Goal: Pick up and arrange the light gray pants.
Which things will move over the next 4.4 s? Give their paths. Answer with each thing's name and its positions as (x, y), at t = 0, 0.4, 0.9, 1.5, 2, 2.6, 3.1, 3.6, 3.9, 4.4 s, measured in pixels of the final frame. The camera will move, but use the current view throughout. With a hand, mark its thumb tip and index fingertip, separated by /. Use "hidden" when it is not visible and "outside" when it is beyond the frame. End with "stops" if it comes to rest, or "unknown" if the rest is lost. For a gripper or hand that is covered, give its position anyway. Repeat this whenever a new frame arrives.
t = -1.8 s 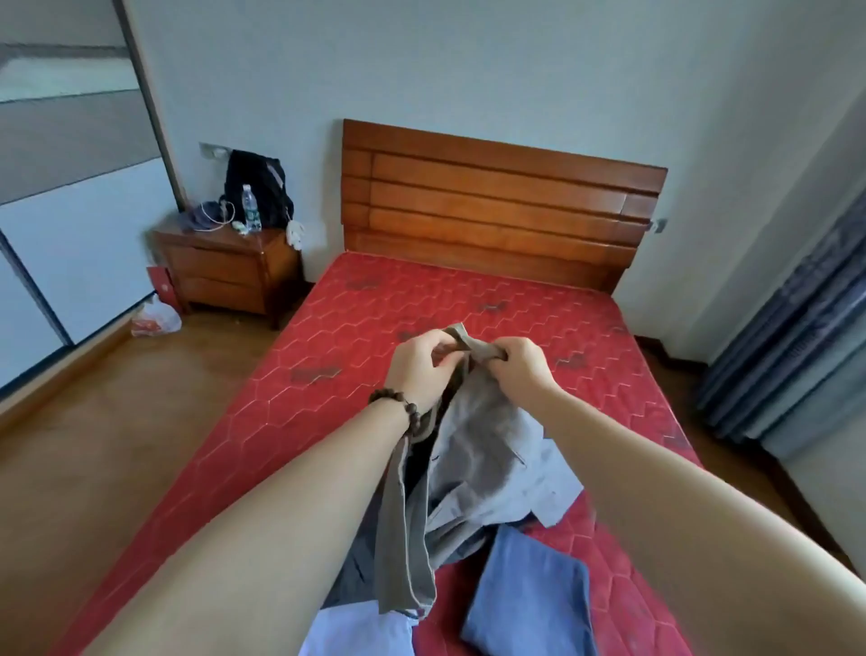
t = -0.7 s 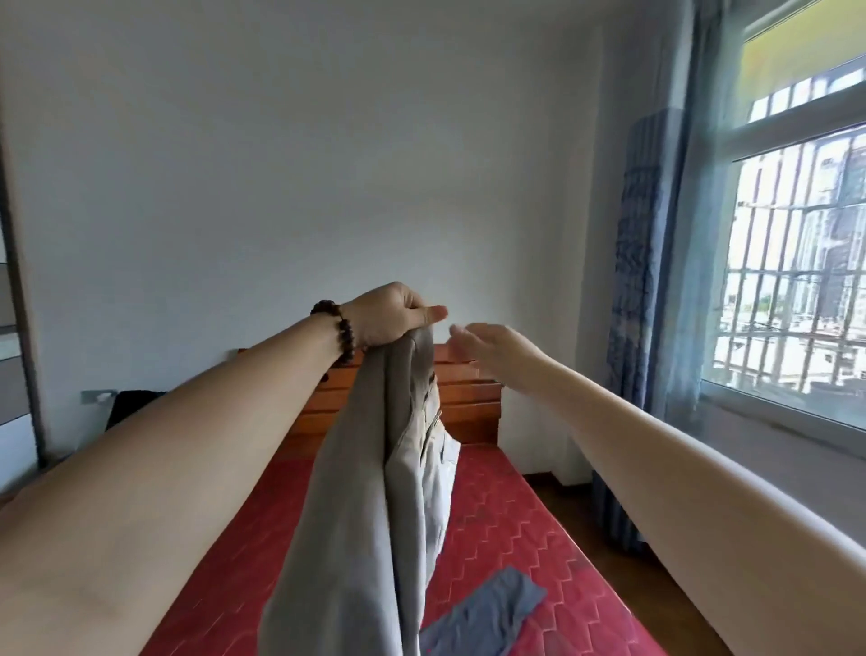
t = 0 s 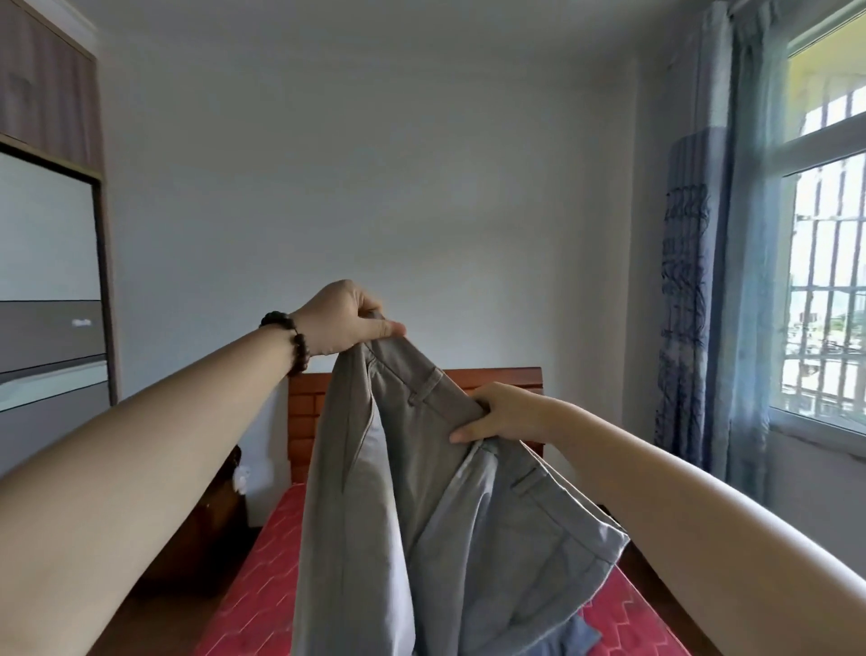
light gray pants: (426, 514) (394, 519) (471, 493) (582, 490) (653, 537) (702, 577) (777, 526) (814, 576) outside hidden
left hand: (404, 327)/(360, 333) (392, 313)/(347, 317) (368, 338)/(337, 341) (460, 353)/(439, 356) (478, 379)/(495, 389) (698, 362)/(720, 393) (674, 310)/(691, 322) (665, 397)/(670, 390) (709, 396)/(695, 390) outside
right hand: (444, 439)/(438, 424) (511, 520)/(515, 508) (602, 369)/(617, 366) (748, 347)/(738, 343) (828, 365)/(804, 368) (710, 379)/(674, 387) (832, 382)/(785, 365) (838, 392)/(820, 375) outside outside

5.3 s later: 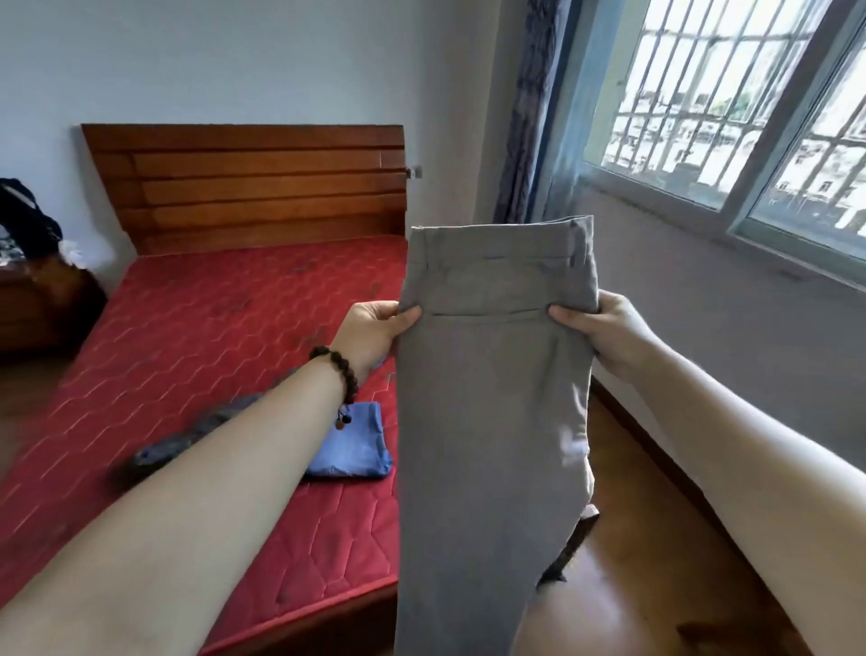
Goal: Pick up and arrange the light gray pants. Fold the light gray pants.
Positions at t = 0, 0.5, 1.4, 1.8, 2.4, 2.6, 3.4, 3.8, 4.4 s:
light gray pants: (490, 426) (480, 409) (435, 416) (434, 440) (434, 450) stops
left hand: (421, 313)/(425, 315) (425, 338)/(430, 337) (386, 339)/(386, 342) (386, 370)/(385, 370) (406, 374)/(397, 361) (412, 382)/(406, 368) (410, 368)/(405, 360) (430, 424)/(424, 408) (442, 492)/(437, 471)
right hand: (548, 314)/(547, 304) (514, 320)/(516, 316) (442, 327)/(445, 326) (435, 358)/(440, 359) (417, 371)/(418, 357) (415, 379)/(414, 366) (412, 366)/(410, 356) (433, 419)/(431, 407) (447, 485)/(446, 467)

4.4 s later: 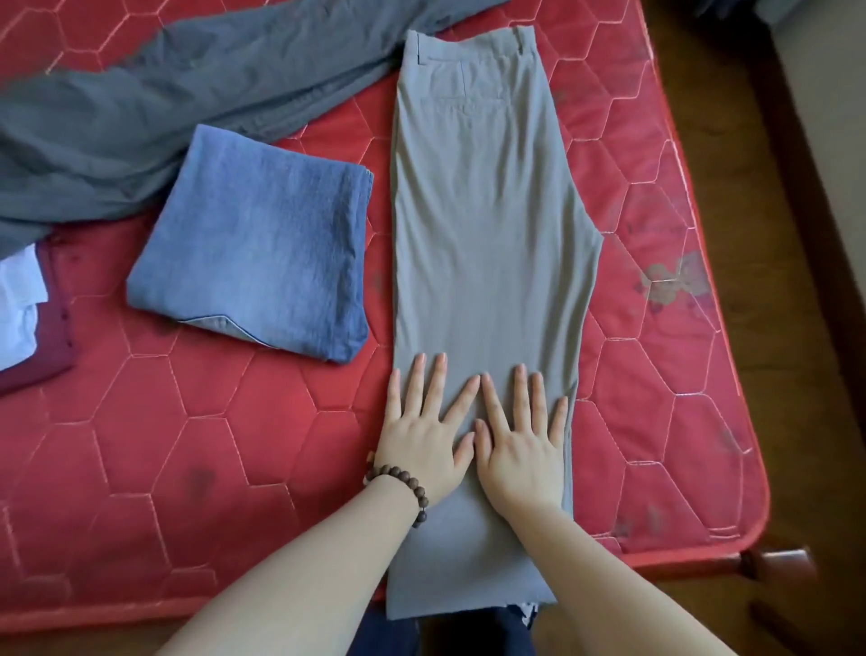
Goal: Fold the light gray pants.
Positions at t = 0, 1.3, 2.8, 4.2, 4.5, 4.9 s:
light gray pants: (484, 291) (479, 303) (490, 288) (478, 268) (475, 255) (476, 250)
left hand: (469, 432)/(469, 376) (420, 595)/(405, 609) (427, 366)/(427, 308) (430, 179)/(417, 162) (432, 158)/(420, 159) (428, 132)/(429, 139)
right hand: (484, 420)/(492, 374) (554, 579)/(567, 611) (593, 372)/(618, 309) (543, 188)/(544, 178) (538, 175)/(539, 178) (532, 151)/(548, 174)

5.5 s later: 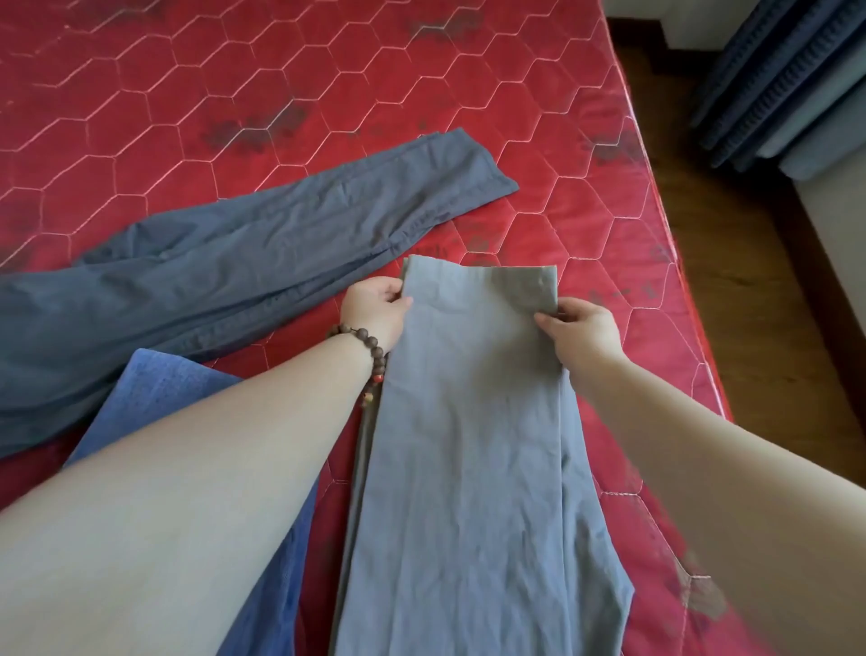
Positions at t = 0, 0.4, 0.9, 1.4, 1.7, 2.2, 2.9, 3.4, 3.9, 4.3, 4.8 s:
light gray pants: (474, 467) (471, 463) (472, 486) (472, 486) (472, 486) (472, 511) (465, 593) (469, 626) (471, 609) stops
left hand: (407, 298)/(410, 292) (398, 285)/(392, 255) (457, 340)/(451, 294) (458, 500)/(455, 437) (444, 648)/(435, 565) outside outside outside outside outside/(411, 613) outside/(414, 637)
right hand: (535, 318)/(530, 310) (540, 308)/(529, 284) (472, 339)/(479, 299) (474, 497)/(481, 442) (469, 655)/(481, 581) outside outside outside outside outside/(519, 621) outside/(543, 612)

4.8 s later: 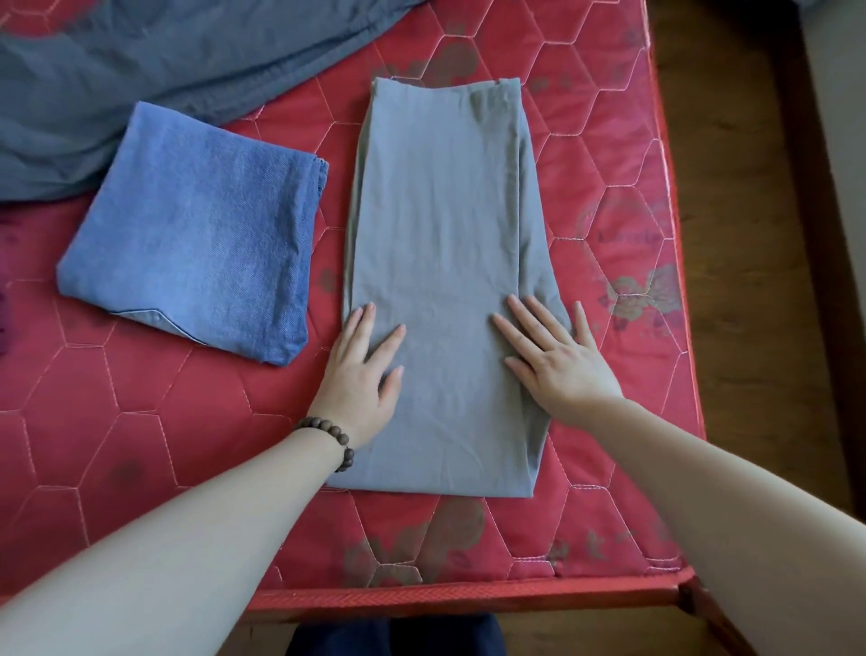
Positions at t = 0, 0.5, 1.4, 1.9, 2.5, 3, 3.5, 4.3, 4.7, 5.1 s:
light gray pants: (442, 291) (442, 291) (461, 228) (459, 204) stops
folded blue jeans: (198, 230) (198, 230) (198, 230) (198, 230) (198, 230) (198, 230) (198, 230) (231, 245) (217, 247) (377, 141)
left hand: (391, 368)/(399, 330) (326, 340)/(398, 321) (374, 242)/(365, 260) (369, 199)/(352, 218) (442, 225)/(438, 186) (442, 166)/(427, 117) (455, 250)/(447, 196) (198, 221)/(151, 167) (184, 217)/(168, 165) (321, 115)/(303, 47)
right hand: (509, 356)/(499, 312) (551, 370)/(487, 347) (535, 248)/(538, 246) (546, 206)/(546, 221) (451, 225)/(453, 186) (470, 157)/(474, 122) (466, 255)/(466, 213) (256, 258)/(276, 194) (264, 233)/(274, 163) (447, 138)/(439, 43)

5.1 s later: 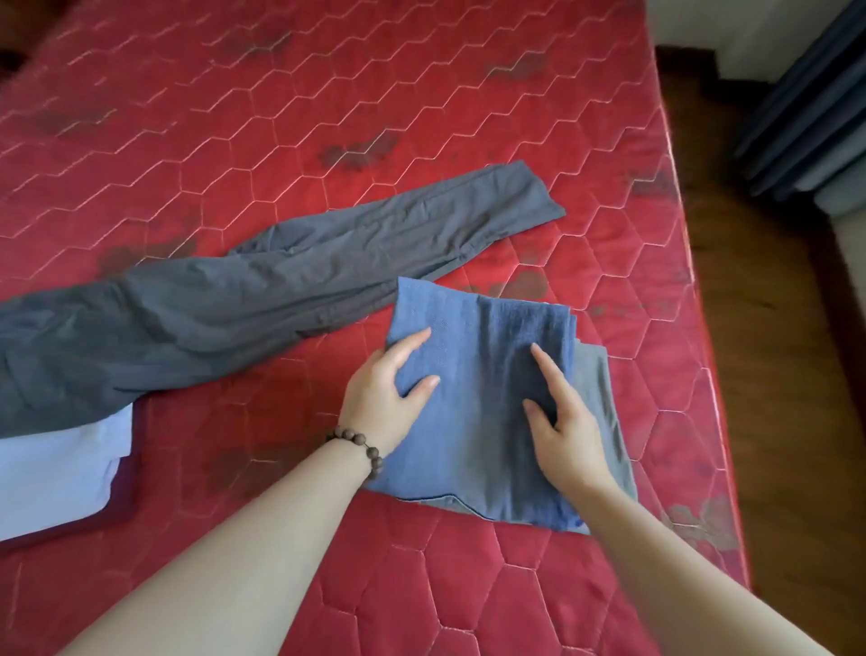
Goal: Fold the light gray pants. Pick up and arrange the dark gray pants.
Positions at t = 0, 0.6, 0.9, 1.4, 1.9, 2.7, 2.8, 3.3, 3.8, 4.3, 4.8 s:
folded blue jeans: (474, 403) (538, 422) (533, 425) (512, 412) stops
dark gray pants: (244, 304) (244, 304) (244, 304) (244, 304) (244, 304) (244, 304) (244, 304) (77, 327) outside hidden hidden
left hand: (432, 380)/(426, 330) (495, 413)/(493, 359) (477, 395)/(474, 359) (505, 400)/(513, 356) (499, 401)/(512, 350) (219, 398)/(222, 357) (154, 395)/(132, 342) (54, 408)/(41, 364) outside unknown
right hand: (529, 402)/(531, 344) (581, 422)/(592, 372) (589, 408)/(602, 368) (525, 398)/(531, 356) (524, 399)/(532, 356) (348, 398)/(354, 356) (255, 395)/(255, 345) (150, 371)/(139, 357) outside unknown

